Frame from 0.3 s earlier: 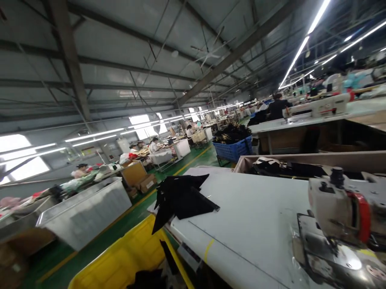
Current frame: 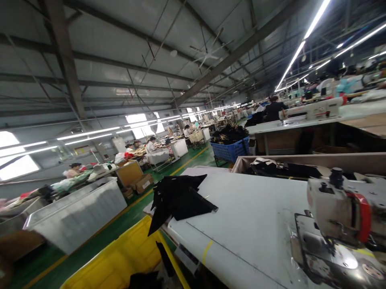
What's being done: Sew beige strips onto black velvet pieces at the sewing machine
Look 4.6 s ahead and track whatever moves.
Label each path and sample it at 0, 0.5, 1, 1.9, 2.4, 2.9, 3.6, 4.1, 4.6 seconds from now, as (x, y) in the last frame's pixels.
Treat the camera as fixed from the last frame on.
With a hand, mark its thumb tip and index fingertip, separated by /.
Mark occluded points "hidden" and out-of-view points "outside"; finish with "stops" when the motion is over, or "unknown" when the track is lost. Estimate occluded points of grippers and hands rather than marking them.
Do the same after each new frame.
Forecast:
black velvet piece with zipper: (194, 203) (194, 203) (194, 203) (194, 203) (189, 204) (246, 241) (247, 257) outside outside

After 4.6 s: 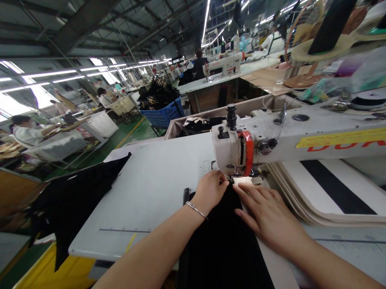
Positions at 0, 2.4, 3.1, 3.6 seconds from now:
beige panel: (270, 255) (256, 212) (248, 191) (244, 182)
black velvet piece with zipper: (222, 245) (210, 201) (206, 178) (202, 163)
left hand: (226, 181)/(226, 182) (239, 267)/(251, 257) (234, 220)/(242, 216) (230, 196)/(235, 194)

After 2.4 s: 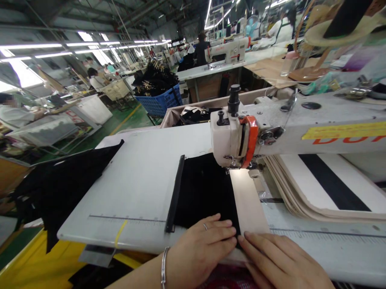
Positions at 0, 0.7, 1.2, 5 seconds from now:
beige panel: (249, 205) (243, 184) (239, 175) hidden
black velvet piece with zipper: (204, 193) (201, 169) (198, 154) hidden
left hand: (228, 256)/(240, 246) (227, 211)/(235, 207) (224, 187)/(229, 186) (103, 194)/(106, 211)

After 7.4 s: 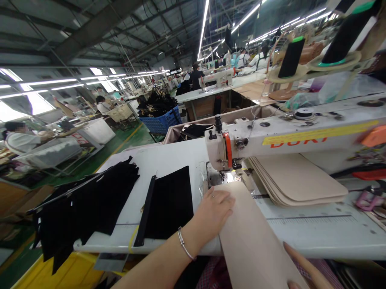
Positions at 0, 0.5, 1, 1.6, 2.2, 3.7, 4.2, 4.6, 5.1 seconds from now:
black velvet piece with zipper: (168, 205) (168, 205) (173, 208) (194, 230) (215, 233) (206, 218) (208, 210) (205, 194) (203, 181)
beige panel: (250, 237) (238, 226) (236, 224) (242, 229) (254, 237) (245, 210) (244, 208) (241, 199) (236, 189)
left hand: (233, 212)/(238, 203) (228, 199)/(230, 188) (202, 181)/(207, 175) (211, 182)/(215, 184) (218, 179)/(219, 181) (227, 285)/(235, 266) (230, 221)/(235, 203) (233, 242)/(237, 229) (228, 217)/(233, 215)

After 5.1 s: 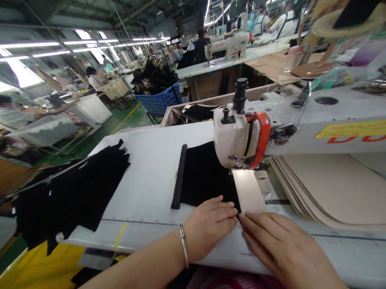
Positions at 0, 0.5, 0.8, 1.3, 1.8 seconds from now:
black velvet piece with zipper: (204, 177) (202, 160) (200, 150) (199, 147) (199, 147)
beige panel: (247, 191) (245, 180) (242, 174) stops
left hand: (234, 227)/(240, 223) (228, 197)/(234, 195) (225, 183)/(231, 182) (224, 178)/(230, 178) (222, 176)/(229, 176)
right hand: (252, 235)/(241, 220) (244, 209)/(237, 195) (239, 197)/(235, 183) (238, 195)/(234, 179) (238, 194)/(233, 178)

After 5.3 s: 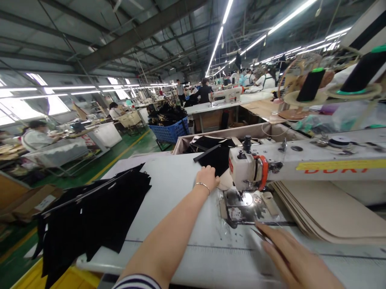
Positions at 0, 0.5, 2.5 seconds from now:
metal thread snips: (261, 234) hidden outside
left hand: (219, 177)/(214, 174) (218, 179)/(219, 174) (217, 226)/(222, 209)
right hand: (268, 250)/(260, 227) (238, 204)/(234, 192) outside

